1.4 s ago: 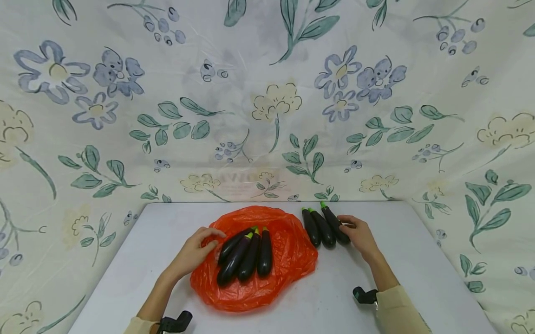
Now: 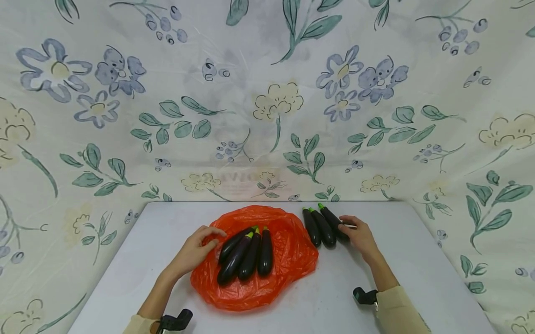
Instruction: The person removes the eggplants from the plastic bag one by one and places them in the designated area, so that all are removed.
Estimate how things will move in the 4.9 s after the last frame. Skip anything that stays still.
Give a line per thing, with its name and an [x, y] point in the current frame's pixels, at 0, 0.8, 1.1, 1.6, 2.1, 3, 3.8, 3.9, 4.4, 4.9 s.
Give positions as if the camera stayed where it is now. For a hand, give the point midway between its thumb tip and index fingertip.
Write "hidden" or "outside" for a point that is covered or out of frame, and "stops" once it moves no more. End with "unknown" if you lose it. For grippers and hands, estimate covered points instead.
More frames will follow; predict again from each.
dark purple eggplant: [266, 252] [266, 252] [266, 252] [266, 252] [266, 252] [265, 252] [269, 252] [269, 252] [273, 248] [277, 245]
right hand: [325, 220] [326, 211] [315, 210] [286, 221] [265, 234] [253, 243] [254, 244] [254, 244] [258, 240] [261, 238]

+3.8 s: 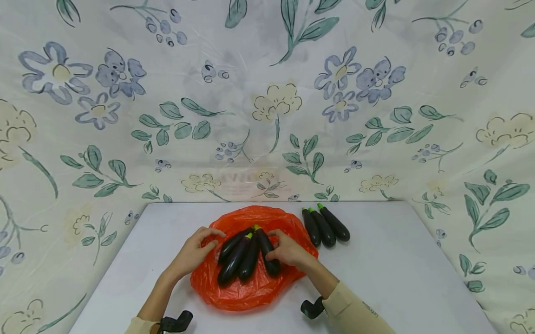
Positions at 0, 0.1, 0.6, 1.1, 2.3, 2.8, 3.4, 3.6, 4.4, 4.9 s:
dark purple eggplant: [268, 252] [268, 253] [273, 248] [276, 245] [281, 241] [289, 237] [297, 230] [299, 228] [317, 215] [328, 210]
right hand: [254, 244] [254, 244] [258, 240] [261, 238] [270, 236] [277, 232] [286, 225] [288, 222] [305, 214] [317, 208]

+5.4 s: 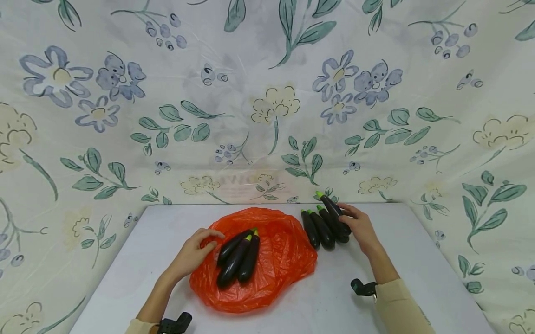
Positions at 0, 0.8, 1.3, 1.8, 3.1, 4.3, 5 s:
dark purple eggplant: [335, 212] [345, 220] stops
right hand: [325, 209] [336, 215] [334, 219] [334, 219] [284, 216] [242, 249] [237, 250]

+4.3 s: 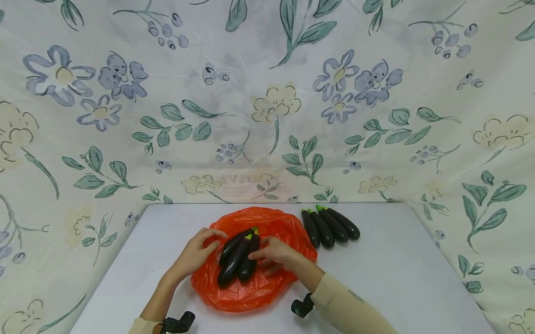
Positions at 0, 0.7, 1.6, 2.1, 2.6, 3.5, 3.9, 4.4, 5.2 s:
dark purple eggplant: [250, 257] [243, 261] [241, 266] [241, 264] [246, 256] [252, 246] [258, 242] [267, 235] [282, 223]
right hand: [242, 248] [237, 249] [233, 253] [231, 257] [235, 249] [237, 240] [243, 235] [251, 228] [266, 218]

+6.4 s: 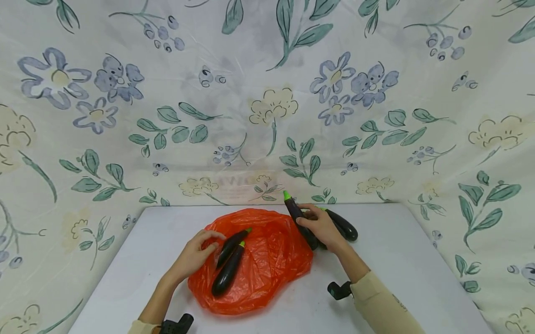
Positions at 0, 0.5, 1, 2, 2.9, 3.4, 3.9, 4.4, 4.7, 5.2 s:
dark purple eggplant: [298, 216] [306, 212] [315, 213] [337, 204] [346, 212] [344, 215] stops
right hand: [283, 212] [292, 209] [300, 209] [326, 202] [336, 209] [338, 212] [338, 215] [339, 214] [340, 210] [320, 202]

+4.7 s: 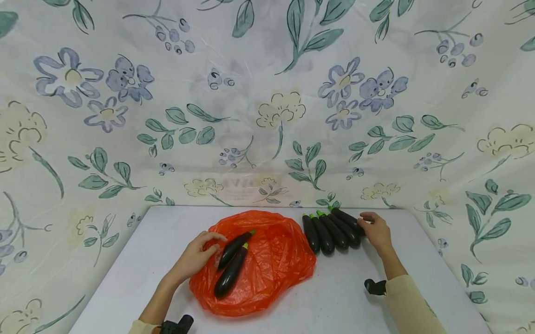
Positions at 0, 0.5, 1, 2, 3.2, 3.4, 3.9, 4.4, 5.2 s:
dark purple eggplant: [232, 272] [232, 272] [232, 272] [232, 272] [231, 275] [230, 275] [245, 273] [250, 266] [259, 261]
right hand: [345, 215] [325, 206] [300, 211] [256, 232] [221, 262] [219, 265] [227, 264] [230, 260] [238, 255]

